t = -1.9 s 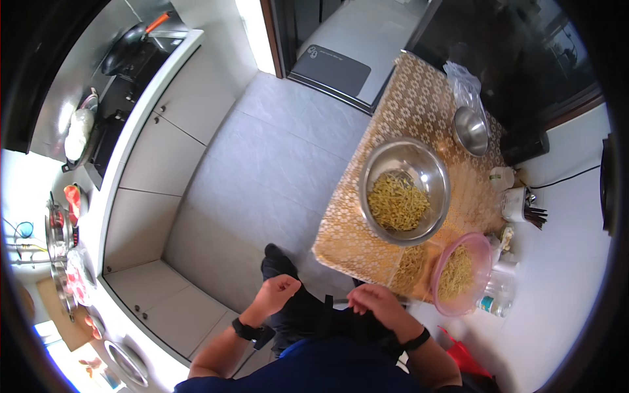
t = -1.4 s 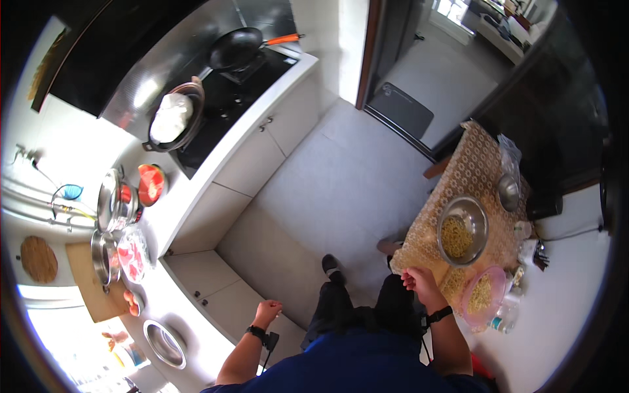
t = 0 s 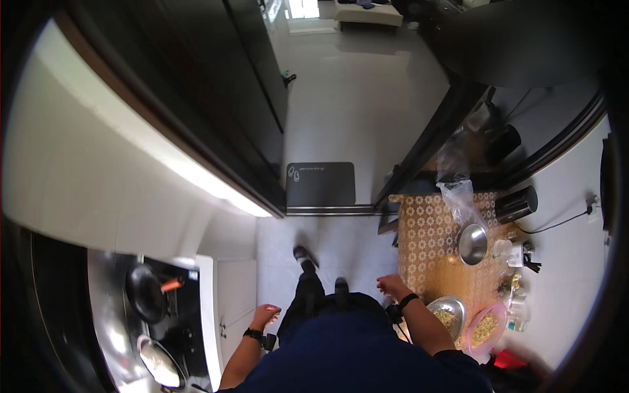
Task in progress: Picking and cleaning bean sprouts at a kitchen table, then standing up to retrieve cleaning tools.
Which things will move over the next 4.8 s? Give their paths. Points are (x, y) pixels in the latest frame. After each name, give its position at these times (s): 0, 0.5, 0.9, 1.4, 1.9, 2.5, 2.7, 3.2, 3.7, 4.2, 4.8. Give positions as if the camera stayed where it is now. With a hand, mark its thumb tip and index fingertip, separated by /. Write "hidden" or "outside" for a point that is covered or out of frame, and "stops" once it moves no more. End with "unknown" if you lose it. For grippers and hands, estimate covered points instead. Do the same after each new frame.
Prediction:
teal long-handled broom: hidden (413, 168) (413, 168) (410, 164) (413, 173) (405, 127) (401, 106) (370, 52) (338, 27) (316, 17) (297, 5)
teal long-handled dustpan: hidden (401, 176) (401, 176) (399, 170) (403, 178) (398, 142) (394, 119) (366, 62) (337, 35) (315, 25) (301, 13)
left hand: (280, 308)/(279, 311) (281, 221)/(279, 225) (282, 175)/(281, 178) (286, 136)/(284, 140) (306, 98)/(302, 102) (357, 69)/(354, 74) (346, 63)/(344, 68) (341, 33)/(340, 38) (331, 9)/(332, 13) outside/(316, 1) outside
right hand: (379, 278)/(378, 281) (377, 234)/(375, 238) (376, 164)/(375, 166) (425, 176)/(423, 183) (419, 183)/(422, 189) (413, 112)/(412, 113) (406, 92)/(406, 94) (378, 38)/(378, 41) (344, 14)/(346, 15) (319, 4)/(322, 5) outside

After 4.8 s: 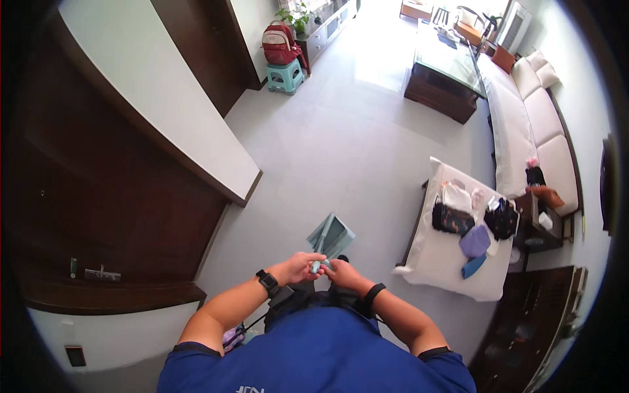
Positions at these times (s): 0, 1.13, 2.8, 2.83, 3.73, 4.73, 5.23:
teal long-handled broom: (322, 241) (270, 89) (252, 80) (255, 81) (271, 82) (354, 57) (366, 53)
teal long-handled dustpan: (332, 237) (310, 96) (286, 80) (286, 80) (316, 73) (372, 80) (389, 82)
left hand: (323, 257)/(324, 265) (262, 121)/(262, 124) (246, 105)/(246, 108) (248, 105)/(248, 108) (256, 101)/(255, 103) (331, 69)/(329, 70) (343, 56)/(342, 59)
right hand: (321, 269)/(329, 275) (326, 107)/(330, 113) (300, 87)/(304, 87) (300, 87)/(304, 87) (322, 90)/(326, 93) (374, 95)/(377, 101) (386, 97)/(388, 103)

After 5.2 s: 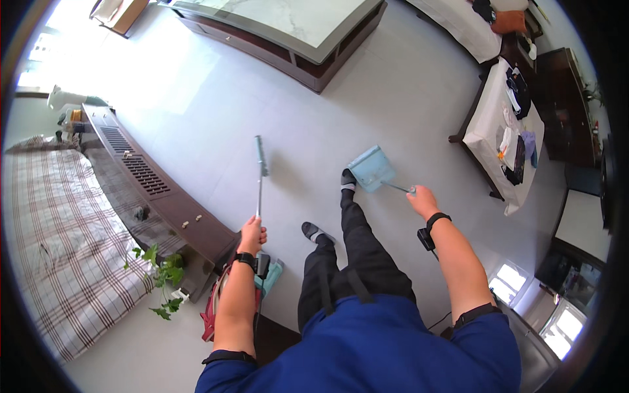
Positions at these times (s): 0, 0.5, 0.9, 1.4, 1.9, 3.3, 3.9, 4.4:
teal long-handled broom: (260, 172) (305, 137) (363, 152) (272, 113) (381, 147) (208, 198) (178, 180) (144, 134)
teal long-handled dustpan: (372, 169) (381, 145) (385, 145) (401, 161) (415, 176) (261, 106) (204, 79) (185, 66)
left hand: (259, 218)/(256, 215) (306, 182)/(300, 180) (326, 195)/(324, 193) (256, 148)/(257, 148) (345, 188)/(345, 185) (221, 221)/(222, 223) (184, 205)/(184, 208) (142, 155)/(142, 158)
right hand: (408, 195)/(412, 191) (407, 175)/(409, 175) (405, 177)/(408, 175) (419, 204)/(423, 202) (420, 206)/(423, 207) (312, 87)/(316, 86) (241, 63)/(248, 60) (205, 53)/(213, 49)

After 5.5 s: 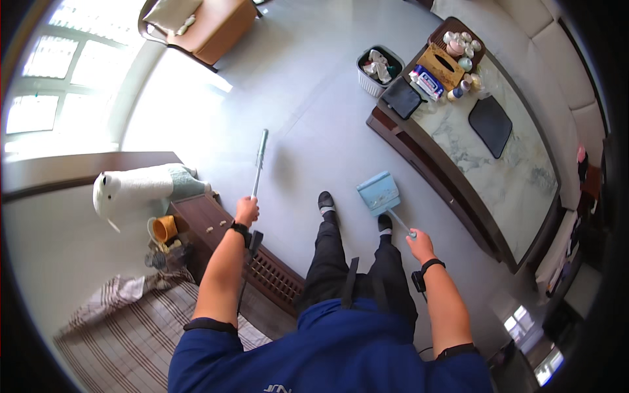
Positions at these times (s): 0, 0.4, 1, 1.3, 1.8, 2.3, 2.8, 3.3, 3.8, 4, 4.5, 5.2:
teal long-handled broom: (259, 163) (288, 123) (385, 204) (407, 233) (441, 255) (472, 271) (468, 285) (461, 316) (461, 337) (462, 343) (475, 343) (497, 345)
teal long-handled dustpan: (378, 194) (371, 191) (386, 205) (403, 224) (447, 244) (477, 254) (475, 268) (469, 308) (468, 330) (468, 338) (479, 338) (501, 340)
gray and pink cleaning cloth: (490, 126) (490, 126) (490, 126) (490, 126) (490, 126) (492, 126) (507, 144) (522, 209) (530, 276) (536, 289) (543, 299) (551, 302)
left hand: (256, 199)/(257, 202) (277, 166)/(276, 169) (364, 242)/(360, 245) (410, 270)/(401, 273) (430, 186)/(424, 189) (445, 116)/(436, 114) (462, 140)/(457, 140) (506, 171)/(503, 170) (529, 247)/(528, 247) (535, 271)/(534, 270) (545, 278)/(544, 276) (544, 291)/(543, 290)
right hand: (407, 236)/(411, 229) (390, 236)/(395, 232) (365, 240)/(361, 246) (399, 251)/(385, 251) (432, 283)/(424, 284) (459, 314)/(456, 304) (452, 321)/(450, 311) (445, 328)/(445, 323) (451, 343)/(452, 339) (455, 347)/(456, 343) (469, 349)/(470, 345) (489, 354)/(491, 351)

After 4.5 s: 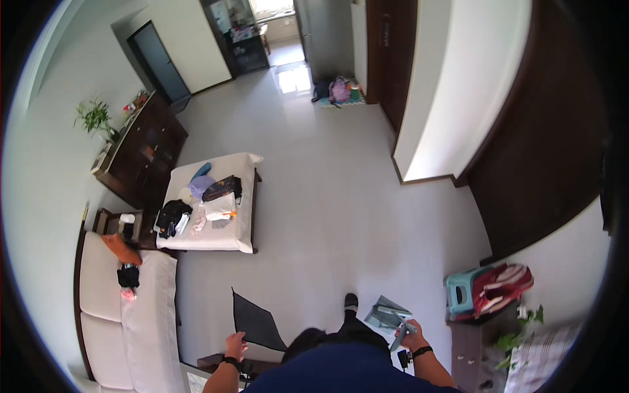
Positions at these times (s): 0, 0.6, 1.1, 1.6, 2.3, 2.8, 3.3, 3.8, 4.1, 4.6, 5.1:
teal long-handled broom: (395, 313) (362, 212) (337, 169) (311, 123) (282, 96) (258, 77) (243, 63) (237, 62) stops
teal long-handled dustpan: (385, 316) (360, 224) (337, 188) (315, 144) (287, 115) (264, 93) (248, 77) (242, 75) stops
gray and pink cleaning cloth: (255, 323) (232, 236) (231, 167) (233, 144) (217, 97) (204, 88) (207, 71) (208, 63) (209, 62) (214, 54) (229, 43)
left hand: (243, 333)/(243, 335) (244, 245)/(245, 248) (226, 185)/(227, 188) (226, 167)/(227, 167) (209, 114)/(210, 117) (207, 106)/(208, 107) (203, 86)/(203, 87) (199, 78)/(199, 79) (199, 75)/(198, 76) (207, 67)/(206, 67) (228, 53)/(229, 54)
right hand: (409, 321)/(403, 326) (381, 216)/(375, 221) (347, 166)/(342, 171) (318, 116)/(315, 120) (286, 90)/(284, 94) (260, 71)/(259, 75) (245, 59)/(244, 61) (237, 59)/(236, 62) (236, 61)/(236, 64) (233, 58)/(233, 62) (243, 54)/(245, 58)

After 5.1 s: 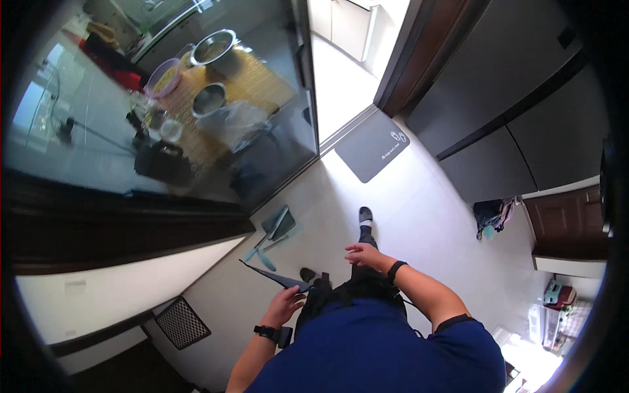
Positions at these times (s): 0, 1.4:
gray and pink cleaning cloth: (283, 281) (376, 58)
left hand: (295, 288)/(299, 289) (372, 50)/(376, 63)
right hand: (346, 257)/(345, 251) (388, 61)/(378, 55)

